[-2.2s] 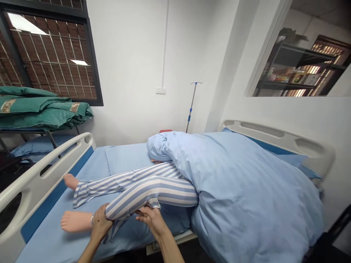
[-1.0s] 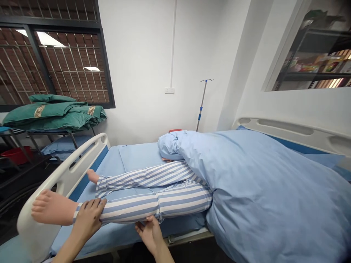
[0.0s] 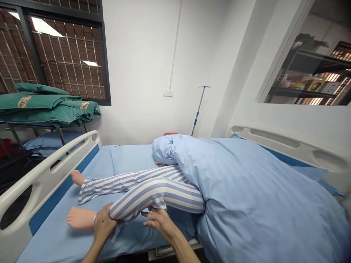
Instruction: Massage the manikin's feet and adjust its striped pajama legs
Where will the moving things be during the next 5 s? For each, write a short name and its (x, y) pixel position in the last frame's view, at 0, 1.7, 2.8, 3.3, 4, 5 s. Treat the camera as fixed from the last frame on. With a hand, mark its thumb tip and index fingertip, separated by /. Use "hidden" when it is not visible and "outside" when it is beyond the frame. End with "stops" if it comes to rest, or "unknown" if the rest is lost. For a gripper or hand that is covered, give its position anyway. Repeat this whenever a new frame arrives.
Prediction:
manikin's left leg in striped pajamas: (140, 199) (140, 200) (121, 212) (114, 218) (120, 214) (127, 223)
left hand: (113, 217)/(113, 205) (113, 219)/(115, 206) (84, 223)/(94, 209) (73, 227)/(85, 214) (73, 218)/(87, 208) (66, 237)/(63, 236)
right hand: (149, 216)/(146, 203) (153, 219)/(149, 202) (138, 213)/(138, 213) (126, 219)/(129, 219) (124, 213)/(124, 215) unknown

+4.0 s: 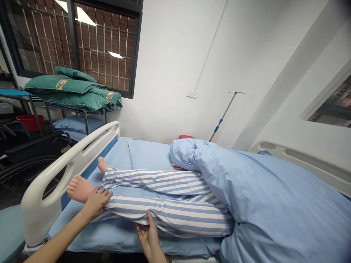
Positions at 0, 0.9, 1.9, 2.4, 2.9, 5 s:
manikin's left leg in striped pajamas: (144, 210) (148, 223) (145, 219) (131, 220) (147, 217) (154, 214)
left hand: (100, 203)/(112, 196) (93, 219)/(89, 217) (116, 196)/(117, 199) (117, 199)/(118, 201) (116, 201)/(118, 203) (94, 173)/(95, 175)

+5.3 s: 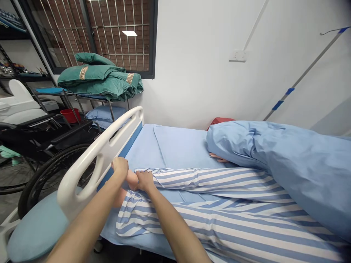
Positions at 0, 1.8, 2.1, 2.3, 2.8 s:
left hand: (124, 163)/(123, 167) (111, 186)/(120, 182) (108, 188)/(117, 185) (113, 185)/(118, 185) (110, 186)/(109, 184)
right hand: (134, 190)/(137, 175) (142, 181)/(142, 178) (142, 179)/(139, 174) (140, 180)/(138, 174) (143, 181)/(141, 179)

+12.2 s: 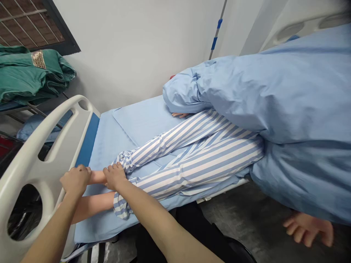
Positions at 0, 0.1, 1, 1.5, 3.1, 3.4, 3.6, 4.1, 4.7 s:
left hand: (85, 168)/(80, 172) (81, 170)/(80, 172) (86, 169)/(85, 169) (70, 196)/(67, 186) unknown
right hand: (103, 184)/(104, 170) (103, 184)/(104, 171) (103, 185)/(104, 171) (98, 188)/(102, 175) (106, 217)/(101, 199) stops

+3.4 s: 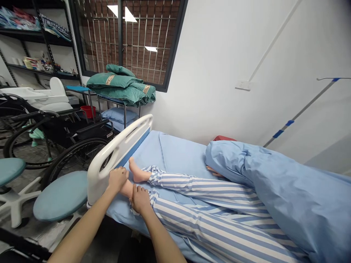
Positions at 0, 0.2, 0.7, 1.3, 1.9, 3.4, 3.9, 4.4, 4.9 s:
manikin's right leg in striped pajamas: (192, 186) (192, 186) (192, 186) (192, 186) (192, 186) (192, 186) (192, 186) (190, 184) (186, 181)
right hand: (131, 199)/(134, 185) (131, 199)/(134, 185) (131, 199)/(134, 185) (131, 199)/(135, 185) (131, 199)/(135, 185) (131, 199)/(136, 184) (131, 199)/(135, 185) (135, 178)/(137, 169) (135, 177)/(137, 170)

